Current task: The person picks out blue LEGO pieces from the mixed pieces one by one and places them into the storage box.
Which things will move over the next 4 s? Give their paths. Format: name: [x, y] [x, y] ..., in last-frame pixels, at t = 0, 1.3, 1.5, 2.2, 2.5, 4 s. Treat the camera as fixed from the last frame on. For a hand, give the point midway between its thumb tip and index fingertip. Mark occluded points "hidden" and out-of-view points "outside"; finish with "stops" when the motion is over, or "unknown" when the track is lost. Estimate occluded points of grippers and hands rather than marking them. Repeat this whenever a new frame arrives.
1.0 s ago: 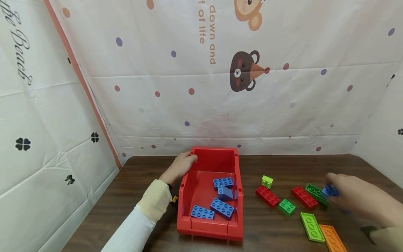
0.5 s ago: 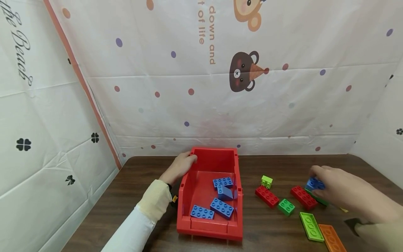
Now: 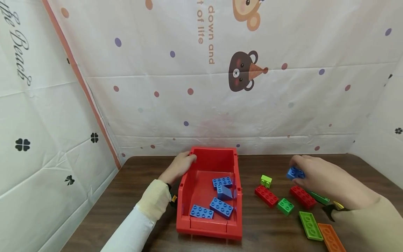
blue LEGO brick: [297, 173] [245, 159] [240, 159] [222, 166] [219, 168] [209, 180]
right hand: [297, 177] [240, 163] [237, 163] [219, 171] [216, 173] [206, 184]

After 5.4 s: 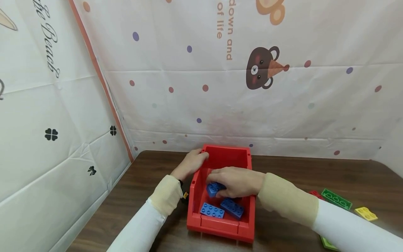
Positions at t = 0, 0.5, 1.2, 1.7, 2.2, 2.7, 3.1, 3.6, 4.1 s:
blue LEGO brick: [216, 188] [217, 191] [217, 193] [217, 193] stops
right hand: [212, 194] [216, 197] [216, 198] [217, 197] [217, 199] [215, 195] [213, 191] [212, 183] unknown

